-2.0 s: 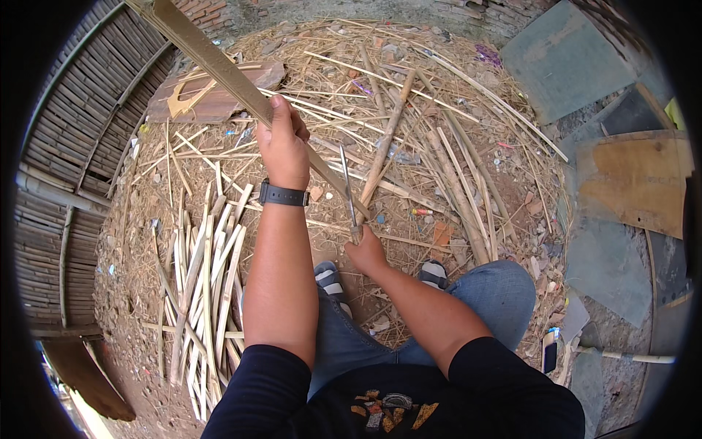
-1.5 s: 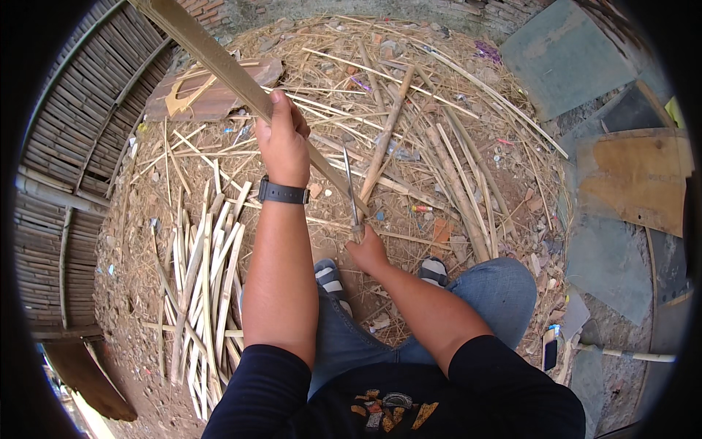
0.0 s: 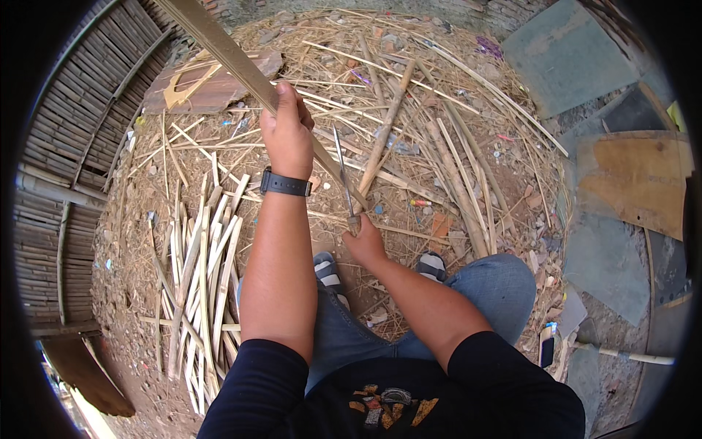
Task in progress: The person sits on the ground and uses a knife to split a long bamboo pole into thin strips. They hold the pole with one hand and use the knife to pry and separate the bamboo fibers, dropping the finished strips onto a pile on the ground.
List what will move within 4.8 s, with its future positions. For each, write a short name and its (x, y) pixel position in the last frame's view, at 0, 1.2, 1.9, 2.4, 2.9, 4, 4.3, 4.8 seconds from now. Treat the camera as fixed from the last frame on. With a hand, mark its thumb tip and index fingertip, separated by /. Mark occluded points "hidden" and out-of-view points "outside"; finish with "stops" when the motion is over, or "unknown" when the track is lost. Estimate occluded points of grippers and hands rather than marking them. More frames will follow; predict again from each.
long knife with wooden handle: (346, 182) (351, 189) (355, 195) (351, 188) (351, 187) (355, 190) (355, 191) (348, 185)

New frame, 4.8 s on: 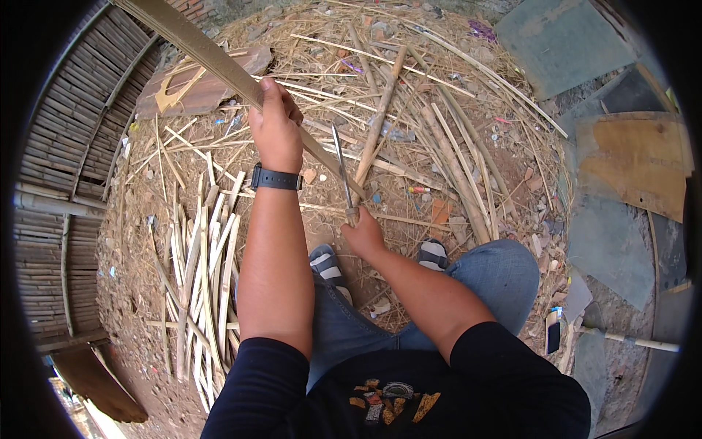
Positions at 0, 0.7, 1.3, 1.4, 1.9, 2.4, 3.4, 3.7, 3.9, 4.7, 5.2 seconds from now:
long knife with wooden handle: (343, 176) (349, 182) (352, 186) (351, 184) (348, 179) (351, 183) (335, 172) (350, 189) (336, 168) (348, 186) (355, 160)
long flat bamboo slat: (250, 90) (246, 91) (250, 89) (251, 88) (252, 88) (252, 87) (239, 96) (239, 100) (245, 94) (242, 97) (227, 91)
left hand: (264, 77)/(283, 96) (265, 82)/(283, 102) (266, 82)/(286, 101) (268, 82)/(288, 101) (270, 82)/(289, 100) (269, 82)/(289, 101) (253, 84)/(271, 107) (259, 86)/(272, 109) (264, 84)/(276, 107) (259, 84)/(275, 107) (237, 79)/(259, 102)
right hand: (345, 225)/(355, 209) (346, 226)/(356, 214) (348, 228)/(357, 219) (348, 228)/(356, 219) (345, 226)/(356, 214) (345, 227)/(357, 219) (339, 221)/(345, 209) (347, 227)/(351, 220) (339, 221)/(343, 212) (343, 229)/(347, 219) (347, 205)/(352, 200)

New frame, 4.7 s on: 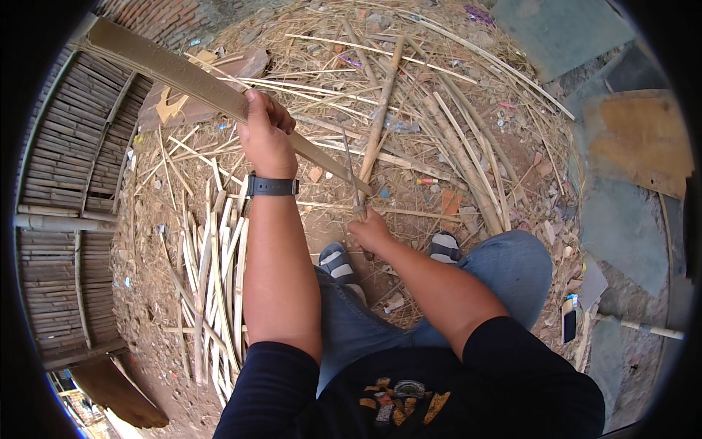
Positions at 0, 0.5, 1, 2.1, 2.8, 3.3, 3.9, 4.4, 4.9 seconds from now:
long knife with wooden handle: (354, 182) (358, 157) (405, 91) (368, 86) (500, 58) (539, 72) (551, 82) (553, 78) (542, 95)
long flat bamboo slat: (234, 105) (216, 102) (141, 177) (190, 153) (73, 211) (103, 121) hidden hidden hidden
left hand: (249, 90)/(268, 111) (224, 89)/(249, 108) (74, 186)/(104, 178) (72, 251)/(92, 247) unknown
right hand: (352, 226)/(356, 216) (354, 203)/(359, 197) (399, 163)/(409, 143) (424, 158)/(432, 128) (471, 103)/(475, 106) (503, 101)/(504, 106) (513, 102)/(511, 105) (522, 104)/(526, 110) (517, 106)/(521, 116)

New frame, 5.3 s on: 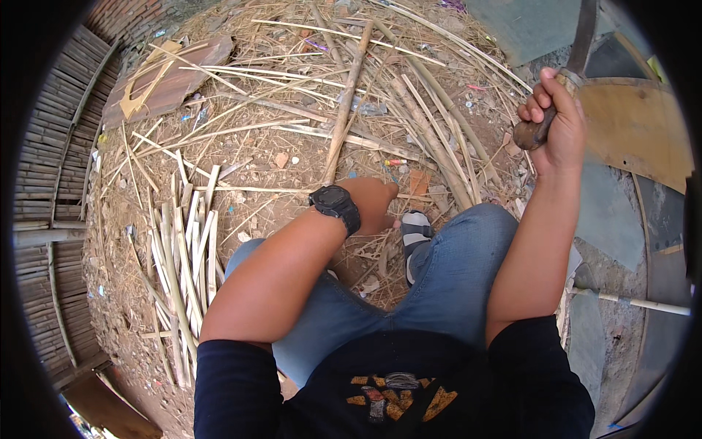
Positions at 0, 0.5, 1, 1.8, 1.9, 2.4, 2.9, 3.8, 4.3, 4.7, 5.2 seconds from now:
long knife with wooden handle: (575, 60) (508, 133) (482, 159) (476, 159) (474, 159) (483, 139) (480, 149) (481, 157) (485, 146) (480, 150) (470, 157)
split bamboo length with pale inner face: (438, 88) (438, 88) (438, 88) (444, 87) (446, 88) (447, 85) (444, 83) (445, 88) (452, 88) (462, 94) (464, 106)
left hand: (395, 222)/(387, 196) (368, 192)/(357, 173) (339, 194)/(328, 180) (330, 199)/(318, 188) (330, 200)/(318, 189) (326, 200)/(318, 188) (327, 199)/(318, 190) (318, 190)/(307, 183) (331, 183)/(319, 177) (344, 178)/(333, 169) (345, 181)/(337, 171)
right hand: (543, 76)/(543, 77) (478, 208)/(483, 204) (482, 188)/(490, 179) (481, 183)/(484, 177) (479, 186)/(483, 181) (487, 165)/(491, 161) (486, 176)/(491, 173) (485, 174)/(490, 168) (495, 177)/(499, 169) (504, 183)/(506, 171) (487, 189)/(490, 179)

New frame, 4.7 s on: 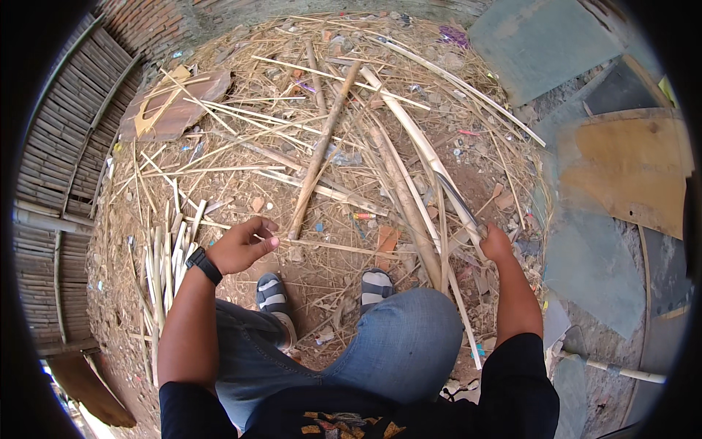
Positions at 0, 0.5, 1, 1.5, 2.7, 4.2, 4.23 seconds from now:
long knife with wooden handle: (461, 204) (446, 213) (460, 210) (495, 224) (468, 349) hidden hidden
split bamboo length with pale inner face: (424, 147) (422, 163) (422, 160) (425, 164) (456, 320) (466, 229) (467, 230)
left hand: (276, 242)/(273, 230) (277, 245)/(276, 232) (278, 245)/(276, 233) (273, 244)/(273, 229) (255, 240)/(258, 227) (270, 236)/(264, 225) (270, 236)/(265, 224)
right hand: (484, 241)/(488, 228) (459, 250)/(468, 237) (465, 245)/(476, 234) (497, 263)/(511, 254) (464, 383)/(476, 378) (458, 306)/(471, 302) (458, 306)/(471, 302)

